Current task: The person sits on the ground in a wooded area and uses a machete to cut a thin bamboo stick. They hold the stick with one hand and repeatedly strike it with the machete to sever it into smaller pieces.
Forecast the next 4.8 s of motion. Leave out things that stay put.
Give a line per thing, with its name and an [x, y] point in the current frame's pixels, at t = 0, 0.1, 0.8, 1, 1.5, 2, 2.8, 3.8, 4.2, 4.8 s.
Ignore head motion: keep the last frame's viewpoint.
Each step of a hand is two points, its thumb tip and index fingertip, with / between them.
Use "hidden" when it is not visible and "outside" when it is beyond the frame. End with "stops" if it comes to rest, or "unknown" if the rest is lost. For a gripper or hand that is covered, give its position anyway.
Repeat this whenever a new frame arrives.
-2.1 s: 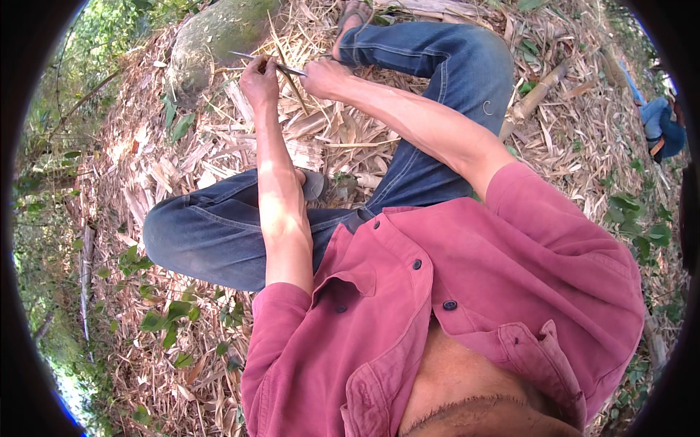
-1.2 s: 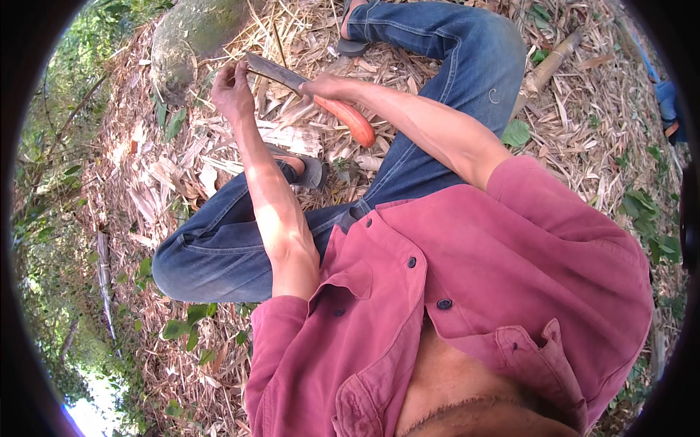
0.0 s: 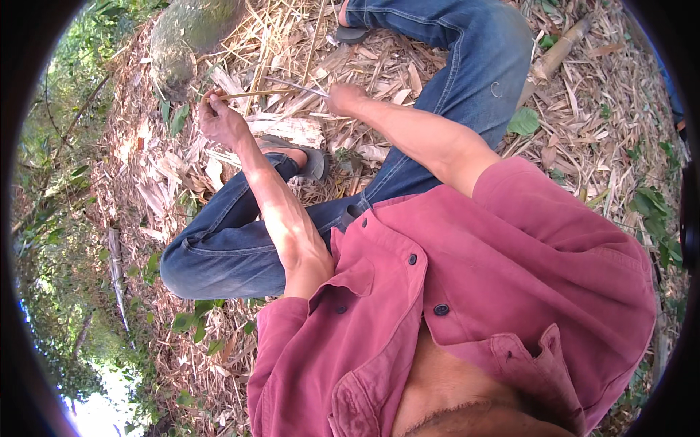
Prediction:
machete with orange handle: [319, 94] [320, 95] [325, 89] [317, 75] [311, 83] [281, 60] [260, 91] [263, 49] [259, 88] [257, 84]
thin bamboo stick: [254, 94] [253, 94] [221, 110] [242, 119] [273, 126] [227, 109] [233, 75] [238, 104] [238, 80] [230, 86]
left hand: [215, 97]/[217, 91] [211, 96]/[216, 89] [174, 122]/[175, 115] [203, 127]/[204, 123] [266, 153]/[255, 152] [229, 131]/[235, 133] [242, 104]/[250, 106] [245, 128]/[261, 117] [251, 116]/[267, 106] [242, 132]/[252, 122]
right hand: [327, 101]/[338, 99] [324, 102]/[336, 101] [324, 95]/[336, 96] [315, 83]/[328, 83] [308, 92]/[322, 90] [289, 77]/[296, 63] [298, 90]/[304, 79] [310, 39]/[313, 30] [306, 66]/[305, 52] [306, 54]/[300, 44]

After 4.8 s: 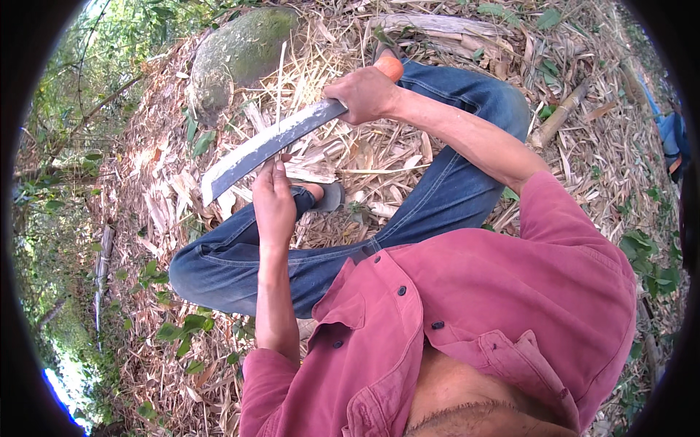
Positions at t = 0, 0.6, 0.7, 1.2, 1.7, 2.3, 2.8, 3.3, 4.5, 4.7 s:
machete with orange handle: [297, 125] [319, 76] [321, 68] [313, 122] [328, 71] [319, 120] [314, 108] [322, 94] [315, 137] [316, 126]
thin bamboo stick: [278, 118] [281, 164] [281, 168] [289, 144] [291, 146] [293, 148] [291, 152] [288, 157] [294, 122] [293, 120]
left hand: [280, 162]/[288, 156] [285, 189]/[298, 183] [285, 199]/[299, 193] [288, 172]/[288, 153] unknown
right hand: [343, 108]/[340, 98] [362, 75]/[362, 62] [364, 65]/[364, 55] [358, 115]/[361, 105] [369, 78]/[373, 69] [364, 113]/[369, 105] [360, 103]/[363, 93] [373, 98]/[376, 87] [363, 132]/[365, 119] [365, 122]/[368, 111]

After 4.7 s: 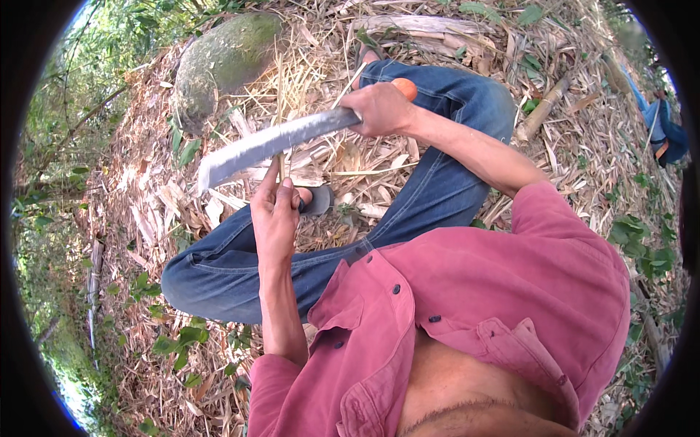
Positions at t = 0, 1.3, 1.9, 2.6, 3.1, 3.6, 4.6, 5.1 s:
machete with orange handle: [302, 129] [315, 67] [310, 74] [320, 32] [303, 103] [313, 67] [311, 76] [333, 86]
thin bamboo stick: [280, 122] [284, 82] [288, 103] [276, 136] [284, 135] [282, 150] [289, 164] [259, 121]
left hand: [290, 178]/[282, 159] [289, 110]/[289, 101] [293, 135]/[296, 118] [282, 170]/[294, 156] [292, 161]/[303, 153] [290, 180]/[301, 171] [291, 194]/[310, 186] [283, 124]/[281, 114]
right hand: [351, 123]/[353, 112] [368, 87]/[383, 74] [361, 84]/[369, 70] [368, 57]/[375, 49] [355, 100]/[359, 87] [360, 74]/[363, 62] [359, 78]/[362, 70] [327, 128]/[342, 129]

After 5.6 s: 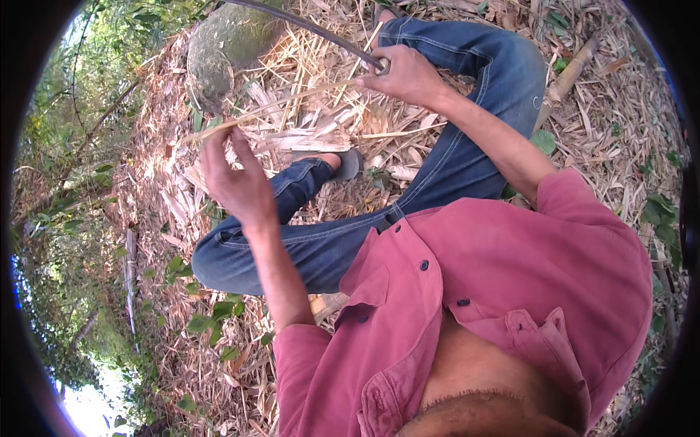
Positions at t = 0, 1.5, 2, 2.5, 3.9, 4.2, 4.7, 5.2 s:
machete with orange handle: [334, 39] [309, 113] [302, 98] [316, 11] [307, 104] [305, 91] outside [307, 87]
thin bamboo stick: [268, 106] [282, 98] [284, 99] [283, 136] [279, 103] [281, 110] [280, 138] [278, 120]
left hand: [238, 130]/[233, 126] [290, 132]/[291, 133] [293, 146]/[298, 133] [295, 177]/[302, 162] [291, 144]/[291, 128] [294, 146]/[286, 129] [296, 181]/[292, 162] [290, 155]/[280, 138]
right hand: [356, 82]/[379, 76] [355, 101]/[360, 89] [350, 88]/[355, 77] [359, 32]/[368, 29] [354, 88]/[357, 76] [350, 74]/[354, 62] [377, 0]/outside [355, 71]/[358, 60]

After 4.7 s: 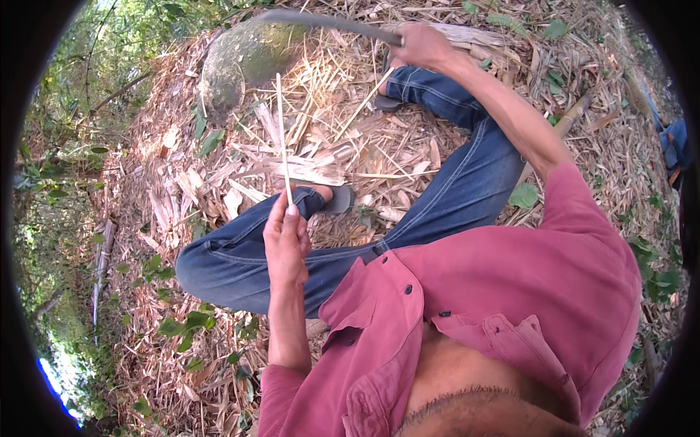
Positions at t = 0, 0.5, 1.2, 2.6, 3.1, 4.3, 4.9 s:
machete with orange handle: [352, 26] [316, 118] [324, 112] [331, 99] [325, 76] [356, 0] [325, 97]
thin bamboo stick: [284, 162] [286, 144] [285, 135] [288, 106] [285, 100] [272, 117] [300, 84]
left hand: [294, 205]/[291, 187] [292, 179]/[284, 161] [280, 188]/[275, 176] [301, 162]/[312, 154] [292, 153]/[293, 140] [278, 173]/[284, 163] [304, 122]/[310, 123]
right hand: [392, 46]/[397, 43] [363, 111]/[367, 100] [369, 107]/[375, 98] [394, 86]/[400, 70] [383, 61]/[387, 47] [400, 19]/[407, 17] [375, 83]/[379, 66]

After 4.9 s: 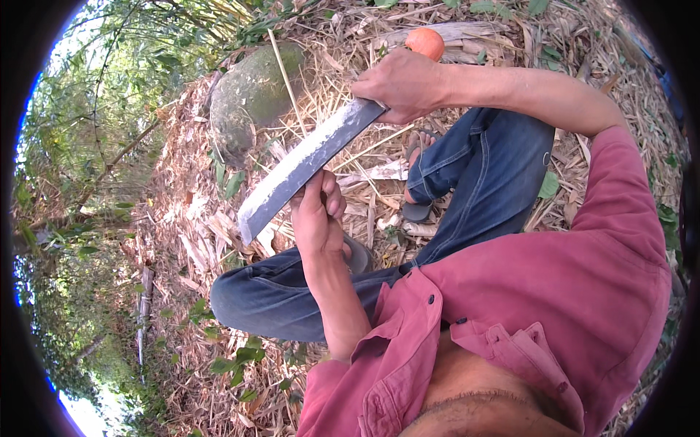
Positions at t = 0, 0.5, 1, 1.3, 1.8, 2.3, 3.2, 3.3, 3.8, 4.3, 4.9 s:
machete with orange handle: [331, 137] [320, 99] [341, 17] [313, 0] outside [348, 21] [333, 51] [342, 51] [346, 53] [345, 72] [348, 52]
thin bamboo stick: [304, 131] [332, 147] [347, 154] [344, 142] [363, 139] [299, 111] [296, 105] [302, 108] [309, 147] [299, 104] [308, 94]
left hand: [316, 167]/[322, 167] [344, 184]/[343, 160] [363, 213]/[365, 190] [354, 199]/[356, 175] [369, 199]/[375, 178] [323, 121]/[323, 112] [332, 118]/[338, 120] [307, 129]/[306, 128] [287, 172]/[286, 175] [298, 122]/[294, 124] [306, 113]/[303, 117]
right hand: [376, 113]/[376, 96] [379, 81]/[380, 65] [383, 32]/[388, 26] [352, 37]/[351, 32] [360, 33]/[370, 38] [363, 50]/[359, 50] [379, 83]/[375, 83] [386, 81]/[383, 81] [386, 72]/[387, 68] [384, 68]/[387, 62] [392, 56]/[395, 52]

